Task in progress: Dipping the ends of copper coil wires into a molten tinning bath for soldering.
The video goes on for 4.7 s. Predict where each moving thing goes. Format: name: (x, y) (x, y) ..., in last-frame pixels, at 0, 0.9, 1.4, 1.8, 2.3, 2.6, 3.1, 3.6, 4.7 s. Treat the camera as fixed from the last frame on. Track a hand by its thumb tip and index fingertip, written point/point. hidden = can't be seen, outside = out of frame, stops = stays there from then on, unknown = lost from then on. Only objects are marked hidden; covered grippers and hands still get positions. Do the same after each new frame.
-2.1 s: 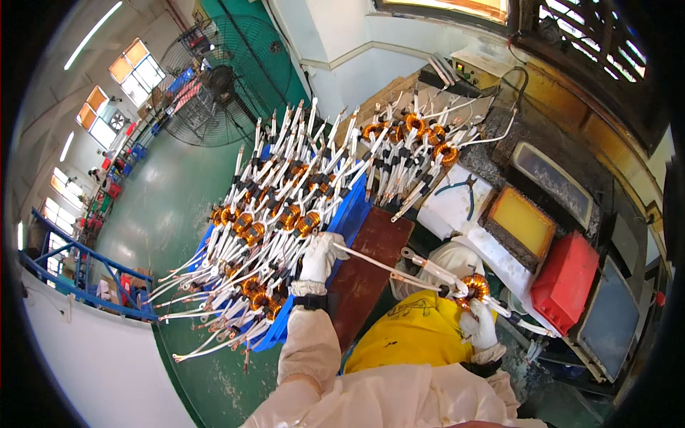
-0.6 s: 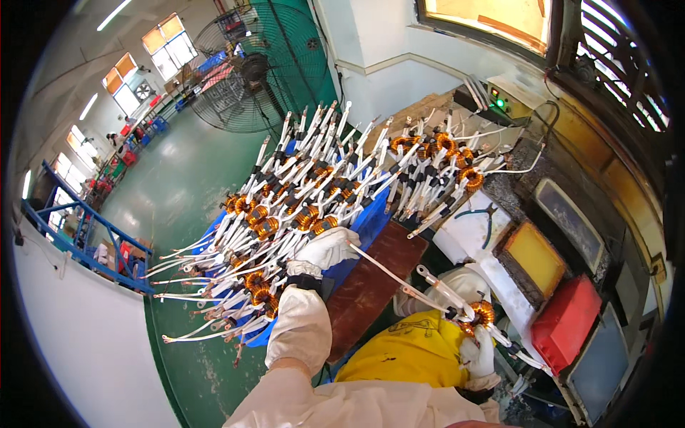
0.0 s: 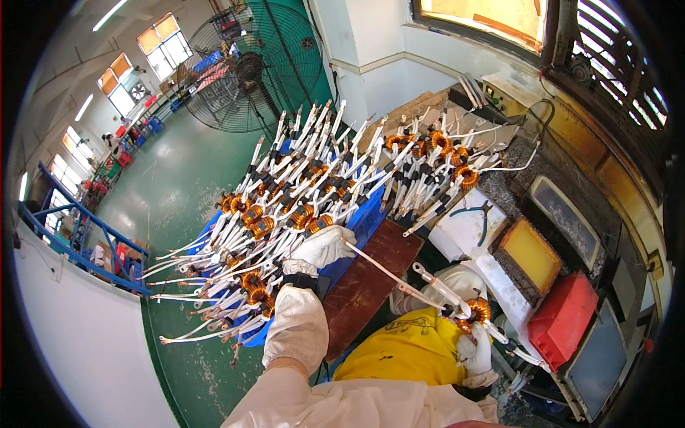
copper toroidal coil with white-sleeved leads: (473, 315) (474, 313) (474, 314) (474, 313) (473, 315) (475, 312) (489, 310) (483, 312) (520, 319)
right hand: (477, 325)/(474, 333) (477, 324)/(474, 334) (477, 324)/(474, 334) (477, 324)/(474, 334) (476, 326)/(472, 330) (476, 324)/(473, 327) (489, 320)/(474, 322) (475, 326)/(470, 330) (501, 332)/(516, 315)

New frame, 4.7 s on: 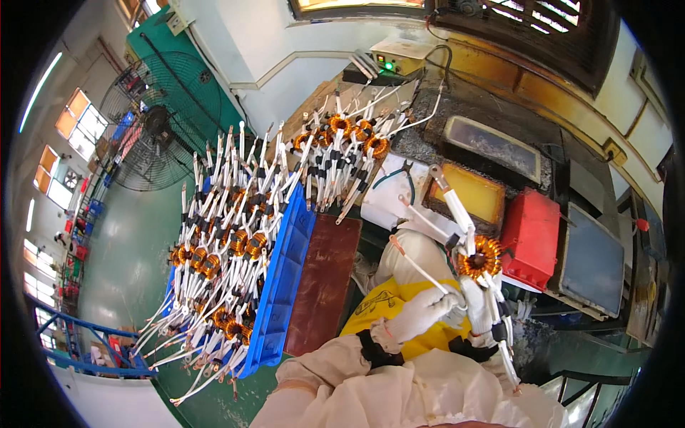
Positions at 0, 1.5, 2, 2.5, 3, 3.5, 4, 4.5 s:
copper toroidal coil with white-sleeved leads: (478, 258) (534, 216) (532, 214) (532, 213) (530, 213) (531, 214) (536, 214) (539, 214)
right hand: (464, 277)/(473, 256) (537, 213)/(534, 211) (536, 209)/(531, 209) (532, 207)/(529, 207) (531, 208)/(528, 210) (534, 211)/(533, 212) (542, 210)/(537, 211) (547, 211)/(540, 207)

